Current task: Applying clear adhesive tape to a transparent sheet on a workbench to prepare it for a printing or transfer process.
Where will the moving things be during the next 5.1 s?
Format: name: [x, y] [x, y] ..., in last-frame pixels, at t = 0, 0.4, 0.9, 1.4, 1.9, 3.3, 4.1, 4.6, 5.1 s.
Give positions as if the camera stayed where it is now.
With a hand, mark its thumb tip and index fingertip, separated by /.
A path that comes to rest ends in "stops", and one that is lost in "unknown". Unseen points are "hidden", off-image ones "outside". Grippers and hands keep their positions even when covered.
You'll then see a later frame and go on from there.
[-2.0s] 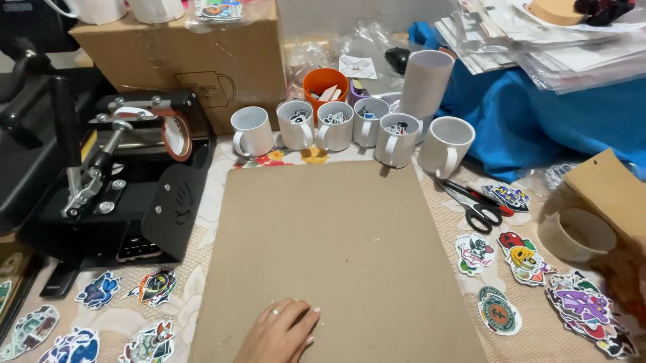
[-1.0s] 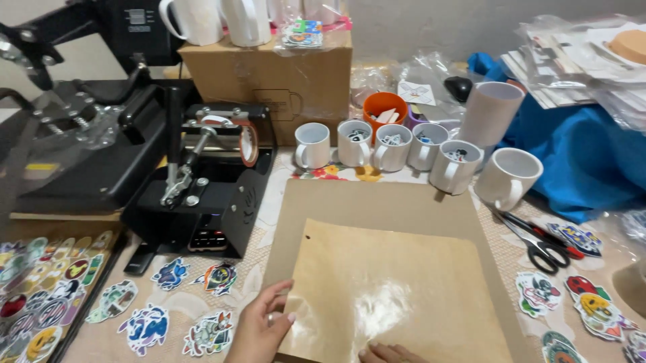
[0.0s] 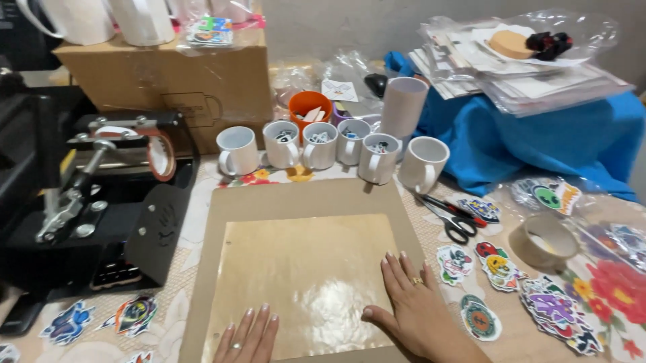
roll of clear packing tape: [544, 242] [540, 233] [439, 248] [392, 202] [399, 205] [323, 246] [325, 245] [326, 255] [325, 252]
right hand: [362, 310]/[384, 260] [523, 251]/[533, 229] [452, 275]/[442, 264] [411, 220]/[405, 218] [381, 235]/[420, 226] [335, 277]/[326, 269] [331, 275]/[329, 265] [331, 294]/[330, 270] [337, 294]/[329, 266]

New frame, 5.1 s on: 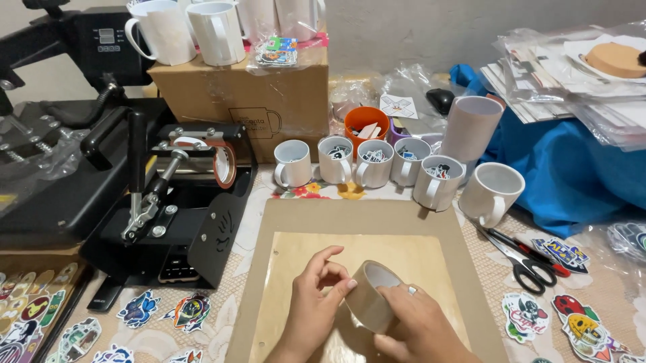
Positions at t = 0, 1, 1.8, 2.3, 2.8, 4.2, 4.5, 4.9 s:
roll of clear packing tape: [373, 294] [414, 326] [410, 343] [415, 347] [432, 347] [516, 275] [516, 257] [497, 245]
left hand: [352, 280]/[344, 248] [307, 312]/[307, 318] [309, 302]/[305, 308] [273, 308]/[272, 311] [244, 295]/[244, 298] [251, 241]/[253, 244] [251, 243]/[237, 232] [259, 246]/[264, 243]
right hand: [381, 332]/[375, 300] [420, 326]/[439, 345] outside/[422, 341] [448, 354]/[447, 361] outside/[467, 360] [499, 270]/[522, 278] [494, 245]/[525, 258] [467, 239]/[493, 249]

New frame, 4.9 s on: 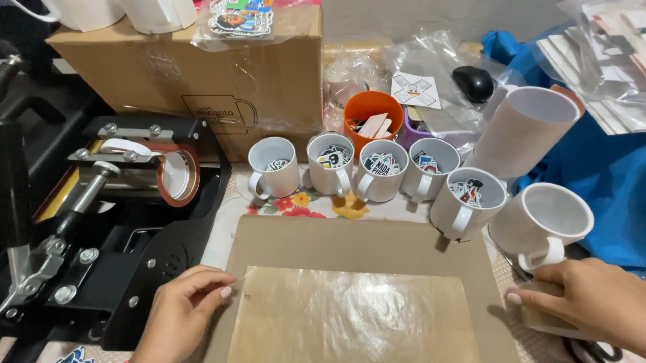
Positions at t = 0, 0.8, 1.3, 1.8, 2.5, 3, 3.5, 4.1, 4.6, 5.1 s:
roll of clear packing tape: [548, 308] [539, 299] [519, 304] hidden hidden hidden hidden hidden hidden [516, 289]
left hand: [226, 291]/[233, 285] [232, 293]/[241, 273] [231, 288]/[241, 270] [232, 290]/[242, 271] [236, 289]/[247, 277] [234, 294]/[236, 268] [370, 335]/[318, 272] [486, 348]/[423, 271] outside/[474, 274] outside/[484, 283]
right hand: [505, 293]/[541, 310] [501, 290]/[546, 301] [486, 294]/[527, 287] [485, 294]/[519, 281] [483, 292]/[514, 279] [480, 293]/[509, 278] [482, 291]/[505, 276] [482, 289]/[506, 275] [490, 273]/[506, 274] [500, 267]/[532, 272]

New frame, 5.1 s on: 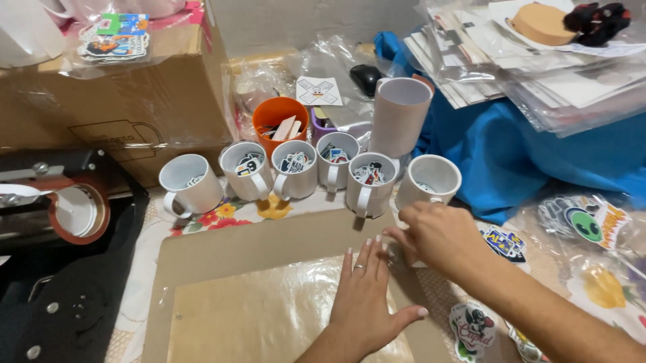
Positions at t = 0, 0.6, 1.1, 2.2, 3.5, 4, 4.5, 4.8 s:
roll of clear packing tape: [412, 247] [426, 245] [426, 245] [426, 245] [426, 245] [420, 245] [451, 235] [467, 292]
black and red craft knife: [483, 255] [477, 255] [466, 244] [411, 299] [406, 312] [429, 243] [471, 230] [532, 299]
left hand: [428, 306]/[386, 248] [427, 307]/[394, 248] [384, 287]/[387, 257] [379, 284]/[377, 253] [387, 293]/[378, 251] [391, 294]/[381, 252] [399, 297]/[382, 251] [394, 287]/[384, 248]
right hand: [390, 231]/[415, 229] [493, 279]/[486, 273] [474, 250]/[484, 253] [418, 323]/[416, 293] [421, 335]/[413, 304] [445, 256]/[445, 218] [493, 245]/[483, 208] [510, 296]/[503, 261]

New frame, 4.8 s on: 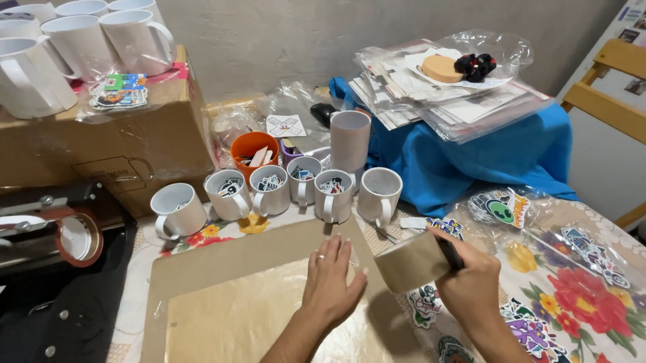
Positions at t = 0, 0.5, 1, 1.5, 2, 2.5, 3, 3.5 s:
roll of clear packing tape: [412, 262] [388, 324] [380, 339] [378, 351] [370, 351] [300, 351] outside outside
black and red craft knife: [449, 252] [435, 337] [425, 353] [429, 332] [419, 326] [363, 316] [380, 321] [380, 321]
left hand: [358, 268]/[349, 240] [327, 334]/[353, 312] [333, 348]/[331, 320] [327, 350]/[329, 337] outside outside/[268, 350] outside outside
right hand: [438, 255]/[429, 230] [413, 304]/[414, 281] [395, 345]/[403, 294] [390, 331]/[388, 305] [386, 331]/[380, 306] [344, 359]/[353, 297] outside outside

